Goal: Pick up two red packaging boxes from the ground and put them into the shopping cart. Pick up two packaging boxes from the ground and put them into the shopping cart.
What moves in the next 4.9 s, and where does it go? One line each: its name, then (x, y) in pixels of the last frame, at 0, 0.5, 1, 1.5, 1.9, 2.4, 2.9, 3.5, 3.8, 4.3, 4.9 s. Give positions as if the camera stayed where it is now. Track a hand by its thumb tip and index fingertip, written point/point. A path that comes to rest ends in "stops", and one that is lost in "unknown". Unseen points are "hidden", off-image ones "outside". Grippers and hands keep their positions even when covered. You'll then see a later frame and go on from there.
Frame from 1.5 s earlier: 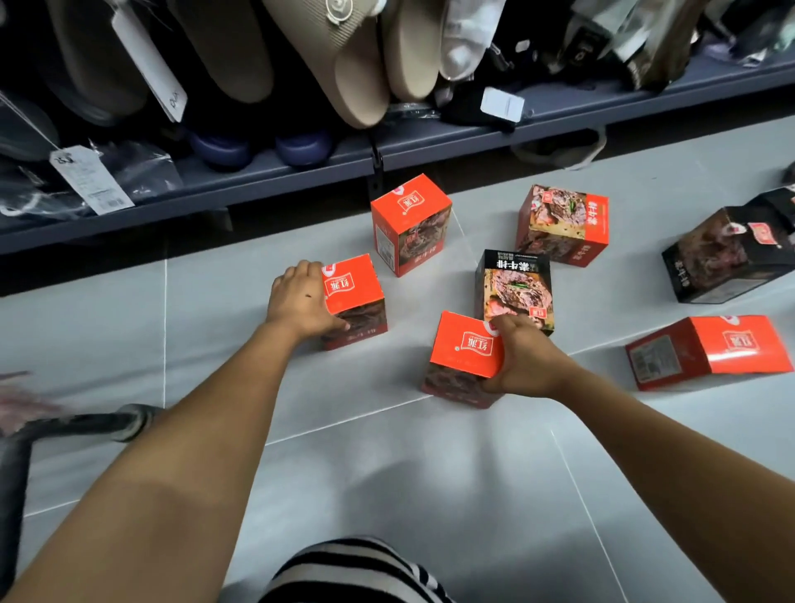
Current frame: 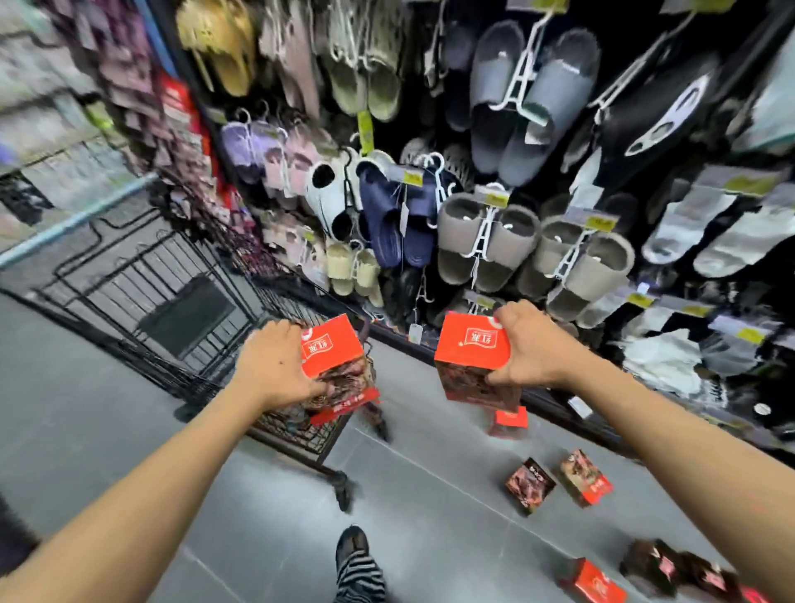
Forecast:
red packaging box: (338, 367) (229, 342) (220, 316) (224, 343) (223, 355) (218, 353) (219, 354) (219, 356) (213, 350) stops
red packaging box: (477, 358) (340, 320) (294, 292) (277, 307) (275, 316) (246, 310) (240, 327) stops
left hand: (339, 384)/(301, 340) (229, 348)/(187, 331) (223, 326)/(193, 319) (234, 350)/(199, 348) (233, 364)/(199, 360) (210, 360)/(192, 353) (209, 365)/(193, 351) (212, 365)/(192, 353) (217, 356)/(182, 347) (261, 311)/(240, 304) (390, 404)/(393, 380)
right hand: (487, 377)/(498, 329) (346, 327)/(357, 297) (305, 297)/(301, 272) (284, 316)/(278, 294) (285, 323)/(275, 303) (252, 314)/(244, 295) (249, 325)/(232, 312) (252, 333)/(225, 316) (252, 322)/(242, 287) (299, 302)/(328, 278) (444, 491)/(484, 517)

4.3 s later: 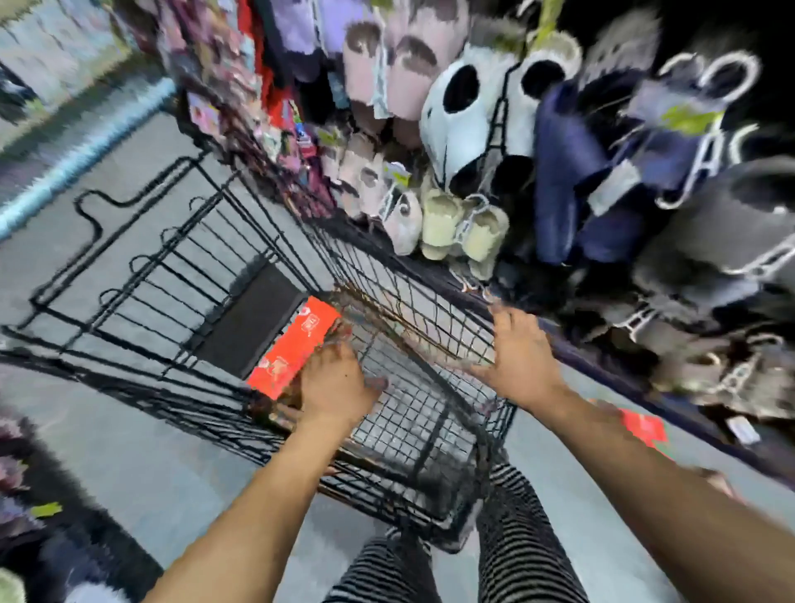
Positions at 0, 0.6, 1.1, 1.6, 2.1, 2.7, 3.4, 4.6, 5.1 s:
red packaging box: (642, 428) (642, 428) (642, 428) (642, 428) (639, 433) (626, 435) (616, 451) (620, 453) (649, 472)
black packaging box: (659, 513) (659, 513) (659, 513) (659, 513) (661, 512) (632, 518) (629, 547) (626, 555) (677, 546)
left hand: (389, 370)/(347, 345) outside/(640, 537) outside (708, 528)/(707, 476) (640, 455)/(640, 413) (623, 454)/(626, 420) (610, 467)/(613, 433) (612, 470)/(612, 434) (656, 494)/(627, 446)
right hand: (455, 360)/(493, 308) outside outside outside (650, 520)/(667, 548) (623, 535)/(653, 540) (614, 559)/(652, 572) (612, 568)/(658, 591) (683, 550)/(716, 571)

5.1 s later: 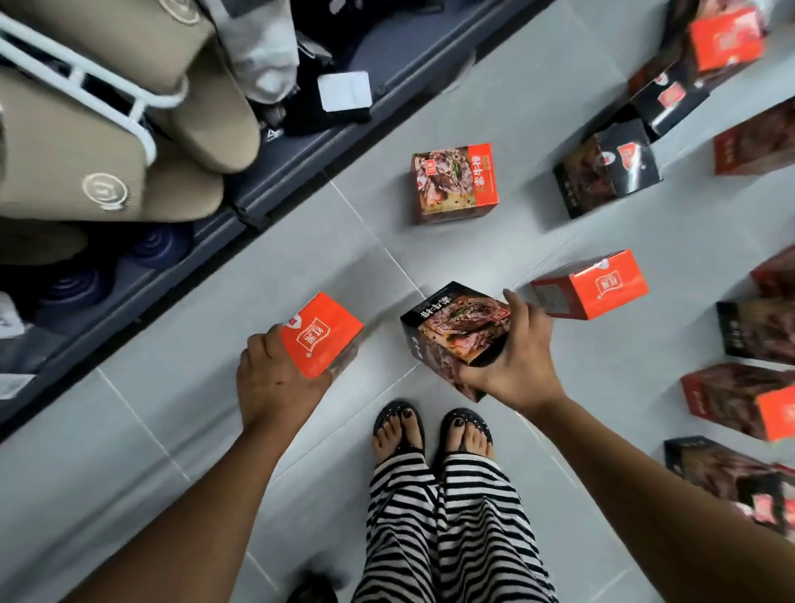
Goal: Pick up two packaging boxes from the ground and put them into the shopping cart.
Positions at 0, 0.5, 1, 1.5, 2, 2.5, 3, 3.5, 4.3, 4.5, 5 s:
red packaging box: (320, 337) outside hidden hidden hidden outside hidden hidden hidden hidden hidden
black packaging box: (456, 336) (418, 497) hidden hidden hidden hidden hidden hidden outside outside outside
left hand: (352, 358)/(282, 331) outside unknown
right hand: (452, 363)/(504, 297) (400, 543)/(485, 367) unknown

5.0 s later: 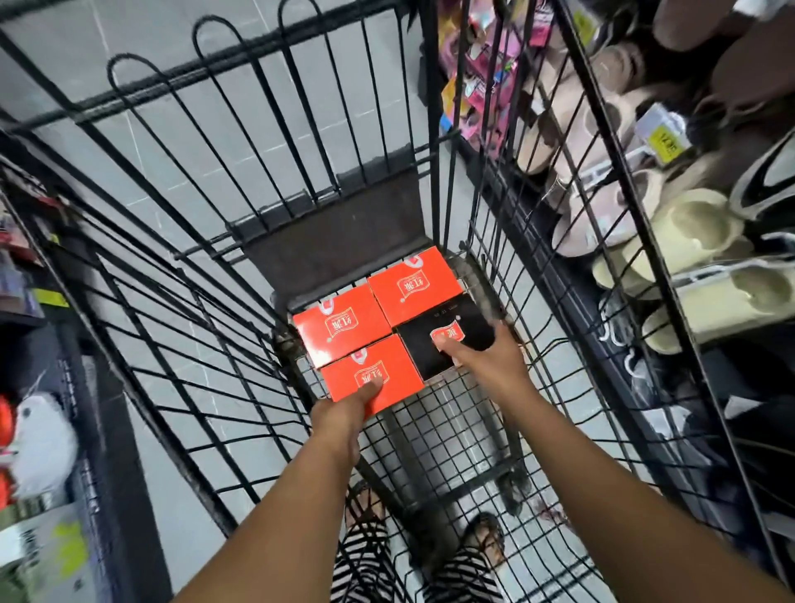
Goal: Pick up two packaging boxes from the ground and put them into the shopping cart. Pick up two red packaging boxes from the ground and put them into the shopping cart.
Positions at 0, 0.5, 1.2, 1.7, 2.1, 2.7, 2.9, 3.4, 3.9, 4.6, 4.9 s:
left hand: (387, 377)/(363, 394) (361, 384)/(354, 393) outside outside outside outside outside outside outside outside outside
right hand: (434, 341)/(482, 309) (431, 351)/(460, 332) outside outside outside outside outside outside outside outside outside

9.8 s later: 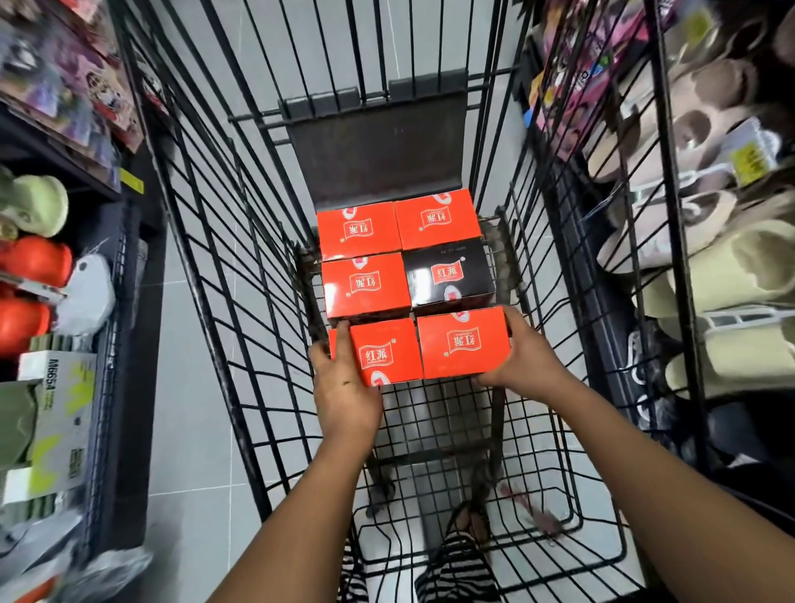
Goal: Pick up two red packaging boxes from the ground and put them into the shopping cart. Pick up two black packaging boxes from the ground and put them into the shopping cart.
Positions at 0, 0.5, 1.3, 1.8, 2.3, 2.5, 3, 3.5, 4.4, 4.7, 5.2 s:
red packaging box: (376, 353) (375, 345) (380, 388) hidden hidden hidden hidden hidden hidden hidden hidden
red packaging box: (463, 342) (458, 332) (479, 327) (479, 327) hidden hidden hidden hidden hidden hidden hidden
left hand: (361, 382)/(344, 318) (382, 379)/(331, 338) (564, 454)/(532, 362) outside outside outside outside outside outside outside outside
right hand: (474, 381)/(486, 312) (469, 368)/(485, 296) outside outside outside outside outside outside outside outside outside

